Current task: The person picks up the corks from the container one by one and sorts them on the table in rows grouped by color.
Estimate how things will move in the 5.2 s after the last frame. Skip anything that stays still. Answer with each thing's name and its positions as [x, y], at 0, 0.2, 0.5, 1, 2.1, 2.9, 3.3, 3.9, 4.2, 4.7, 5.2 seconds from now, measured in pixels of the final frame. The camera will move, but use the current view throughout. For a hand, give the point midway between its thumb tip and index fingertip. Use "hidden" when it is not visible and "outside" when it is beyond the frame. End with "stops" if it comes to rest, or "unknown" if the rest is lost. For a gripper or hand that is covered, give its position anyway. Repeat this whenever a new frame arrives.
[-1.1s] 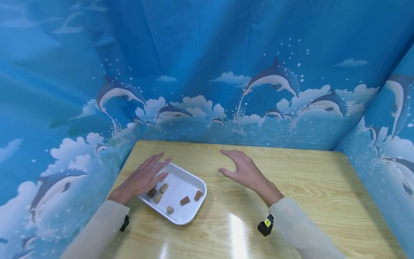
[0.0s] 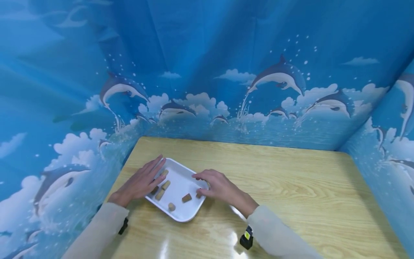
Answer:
pale beige cork: [171, 206] [171, 206] [171, 206] [171, 206] [172, 201] [192, 181] [207, 171] [219, 170] [225, 171] [230, 172] [232, 174]
right hand: [194, 184] [190, 187] [182, 193] [171, 201] [169, 202] [189, 182] [204, 172] [215, 170] [222, 170] [228, 172] [230, 175]

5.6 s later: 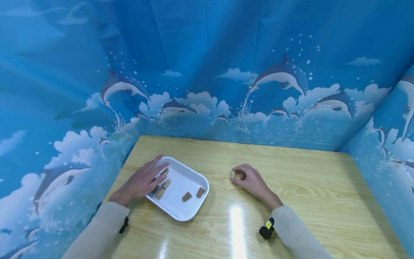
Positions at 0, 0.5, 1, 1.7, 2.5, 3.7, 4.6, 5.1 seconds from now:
right hand: [231, 175] [231, 175] [227, 173] [228, 174] [227, 166] [199, 178] [184, 191] [183, 197]

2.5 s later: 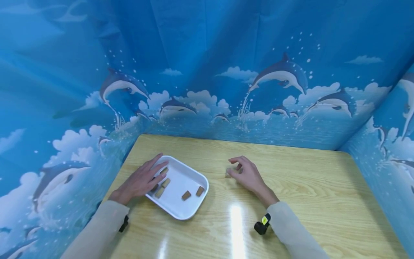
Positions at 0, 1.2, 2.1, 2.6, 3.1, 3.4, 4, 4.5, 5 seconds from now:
brown cork: [186, 195] [186, 195] [186, 195] [186, 196] [185, 197] [184, 195] [188, 182] [198, 175] [205, 172]
right hand: [227, 165] [198, 177] [183, 190] [182, 196] [182, 197] [181, 194] [184, 183] [195, 177] [202, 174]

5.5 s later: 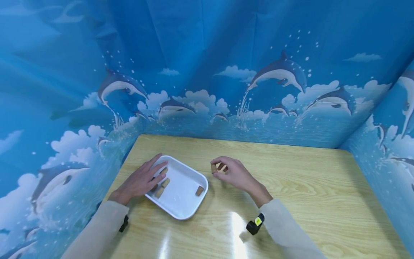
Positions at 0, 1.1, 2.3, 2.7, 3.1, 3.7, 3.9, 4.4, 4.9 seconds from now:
brown cork: [214, 168] [228, 165] [235, 169] [236, 170] stops
right hand: [211, 169] [225, 165] [234, 169] [235, 171] [233, 172] [233, 172] [233, 172] [233, 169] [234, 167]

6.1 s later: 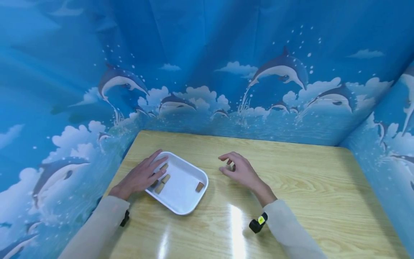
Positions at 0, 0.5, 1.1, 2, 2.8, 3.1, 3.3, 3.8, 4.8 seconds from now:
right hand: [218, 165] [203, 174] [194, 183] [197, 188] [188, 182] [188, 183] stops

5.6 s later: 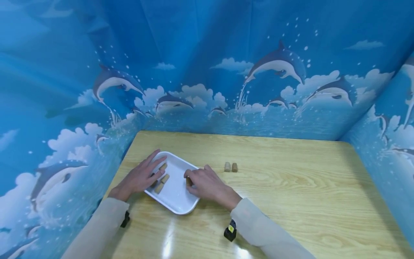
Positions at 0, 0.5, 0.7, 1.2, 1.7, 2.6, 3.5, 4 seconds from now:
reddish brown cork: [189, 181] [193, 174] [198, 173] [211, 167] [229, 158] [243, 163] [242, 167] [241, 167]
right hand: [186, 183] [190, 176] [196, 174] [209, 167] [227, 158] [242, 163] stops

